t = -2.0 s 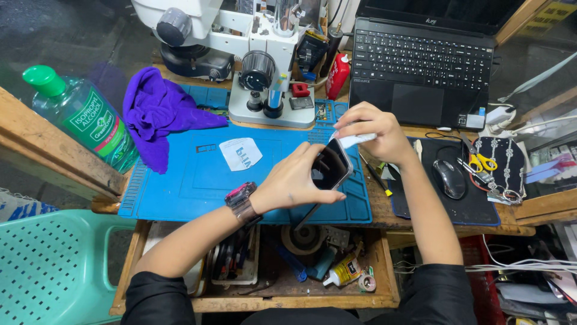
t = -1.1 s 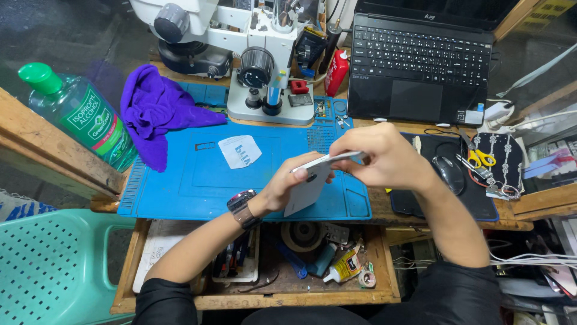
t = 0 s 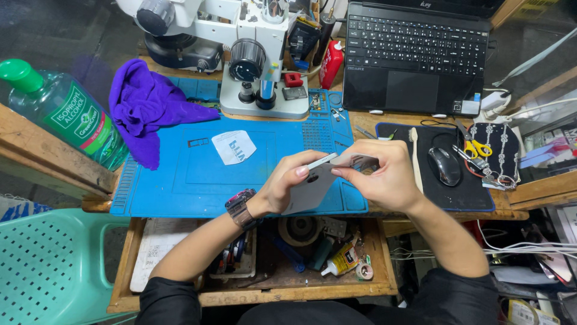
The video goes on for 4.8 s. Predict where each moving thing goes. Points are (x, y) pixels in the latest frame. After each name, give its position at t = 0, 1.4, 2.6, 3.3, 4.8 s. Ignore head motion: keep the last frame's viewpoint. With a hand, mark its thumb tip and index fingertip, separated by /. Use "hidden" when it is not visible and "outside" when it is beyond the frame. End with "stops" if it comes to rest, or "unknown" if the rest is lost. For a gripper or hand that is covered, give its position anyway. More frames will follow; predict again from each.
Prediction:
white smartphone: (310, 184) (301, 226) (292, 183) (291, 180) (307, 167)
thin white plastic pry card with lettering: (353, 162) (372, 237) (348, 180) (342, 187) (365, 152)
left hand: (304, 170)/(332, 161) (276, 262)/(327, 213) (250, 143)/(303, 147) (249, 141)/(301, 145) (294, 164)/(286, 126)
right hand: (338, 170)/(338, 163) (358, 237)/(369, 225) (345, 178)/(344, 172) (335, 186)/(333, 179) (363, 141)/(360, 136)

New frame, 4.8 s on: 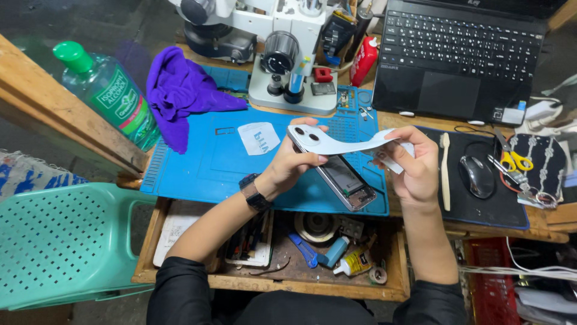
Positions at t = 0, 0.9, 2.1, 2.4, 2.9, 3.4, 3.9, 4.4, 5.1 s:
white smartphone: (332, 165) (318, 169) (316, 201) (317, 208) (313, 212) (310, 216) stops
thin white plastic pry card with lettering: (394, 155) (361, 162) (364, 184) (363, 191) (361, 193) (361, 200) stops
left hand: (319, 161)/(314, 121) (295, 158)/(330, 115) (312, 153)/(348, 176) (311, 159)/(348, 186) (310, 163)/(345, 191) (313, 170)/(342, 205) (315, 171)/(343, 205) (317, 172)/(342, 208) (322, 175)/(339, 207)
right hand: (393, 144)/(390, 138) (352, 161)/(356, 135) (356, 168)/(356, 166) (356, 173)/(357, 172) (351, 179)/(352, 177) (354, 186)/(354, 186) (353, 186)/(354, 188) (348, 187)/(349, 187) (347, 187)/(350, 190)

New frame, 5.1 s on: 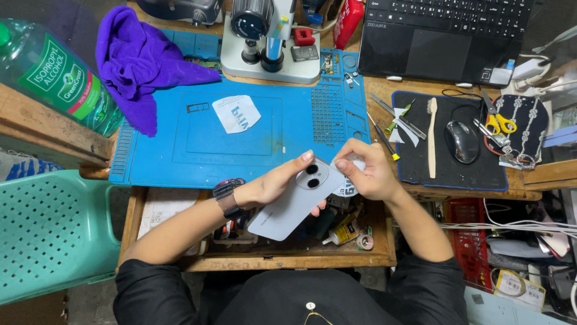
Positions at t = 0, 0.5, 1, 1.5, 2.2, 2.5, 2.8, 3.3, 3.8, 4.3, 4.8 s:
white smartphone: (297, 198) (294, 199) (296, 197) (303, 189) (325, 152) (320, 142) (314, 150) (314, 155) (310, 156) (307, 164) (302, 176)
thin white plastic pry card with lettering: (348, 179) (347, 178) (347, 171) (348, 166) (366, 136) (359, 128) (357, 130) (355, 138) (351, 141) (348, 144) (348, 151)
left hand: (307, 151)/(327, 183) (306, 150)/(325, 182) (302, 144)/(330, 177) (301, 139)/(331, 163) (322, 170)/(343, 126) (316, 161)/(339, 120) (307, 153)/(335, 123) (304, 155)/(333, 129) (301, 150)/(336, 135) (311, 137)/(325, 159) (319, 135)/(322, 176)
right hand: (335, 163)/(338, 165) (334, 163)/(337, 165) (334, 157)/(336, 158) (343, 147)/(341, 150) (343, 148)/(347, 139) (339, 137)/(343, 128) (336, 139)/(341, 133) (336, 146)/(342, 141) (344, 141)/(345, 138) (361, 145)/(351, 140) (361, 149)/(351, 145)

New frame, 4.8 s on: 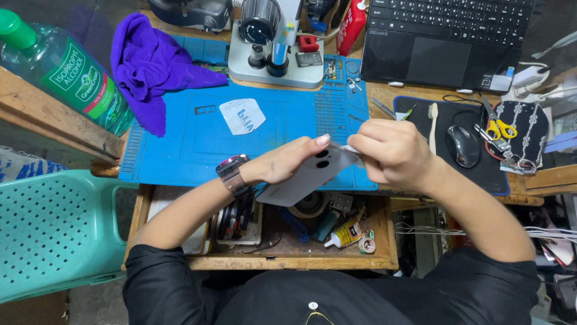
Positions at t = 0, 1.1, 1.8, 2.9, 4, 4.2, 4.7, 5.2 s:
white smartphone: (307, 176) (293, 189) (294, 189) (293, 190) (301, 168) stops
thin white plastic pry card with lettering: (352, 152) (333, 167) (337, 169) (346, 160) (358, 151) (356, 150) (350, 149) (349, 151)
left hand: (324, 137)/(326, 177) (317, 144)/(331, 154) (318, 144)/(332, 158) (322, 137)/(333, 146) (319, 186)/(308, 141) (318, 185)/(306, 145) (318, 185)/(314, 135) (316, 186)/(315, 133)
right hand: (365, 150)/(355, 146) (337, 157)/(337, 157) (332, 159)/(337, 159) (334, 155)/(342, 154) (339, 143)/(342, 145) (336, 142)/(340, 145) stops

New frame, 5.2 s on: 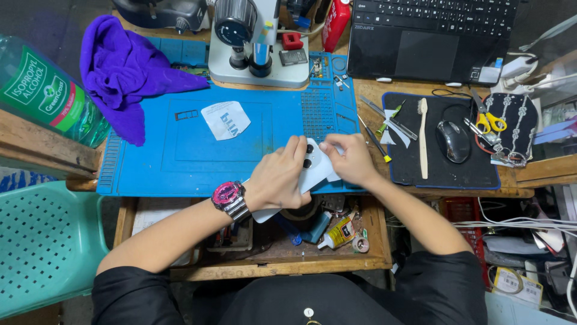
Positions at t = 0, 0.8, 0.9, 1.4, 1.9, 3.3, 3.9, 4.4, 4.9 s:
white smartphone: (288, 180) (286, 178) (287, 177) (283, 170) (283, 163) (283, 169) (284, 168) (284, 166) (279, 170)
thin white plastic pry card with lettering: (332, 164) (331, 161) (333, 162) (332, 145) (332, 145) (332, 145) (332, 145) (332, 145) (328, 154)
red fluid can with white nozzle: (336, 24) (336, 24) (336, 24) (336, 24) (345, 26) (351, 109) (360, 34) (338, 23) (339, 25)
left hand: (304, 193)/(301, 138) (303, 188)/(298, 136) (303, 190)/(299, 138) (299, 185)/(295, 140) (304, 173)/(294, 130) (301, 183)/(298, 133) (302, 182)/(299, 135) (302, 179)/(298, 130) (299, 189)/(296, 133)
right hand: (321, 144)/(324, 147) (314, 138)/(319, 143) (315, 140)/(320, 142) (349, 61)/(360, 44) (339, 28)/(354, 19) (338, 135)/(329, 121) (357, 37)/(367, 15) (330, 22)/(349, 17) (339, 134)/(330, 142)

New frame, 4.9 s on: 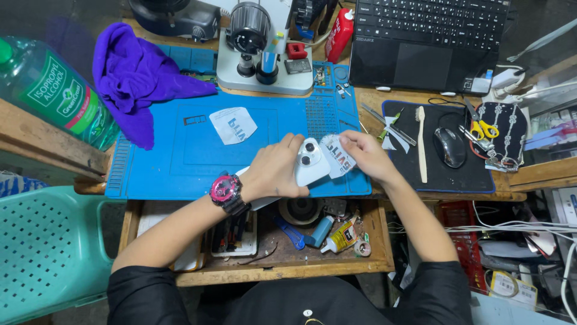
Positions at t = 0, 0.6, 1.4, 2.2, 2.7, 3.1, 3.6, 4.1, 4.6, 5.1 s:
thin white plastic pry card with lettering: (338, 155) (349, 163) (349, 165) (342, 167) stops
right hand: (341, 139)/(332, 147) (330, 151)/(329, 157) (329, 147)/(334, 153) (327, 145)/(331, 153) (325, 145)/(329, 153) (324, 144)/(327, 150) (321, 143)/(326, 150) stops

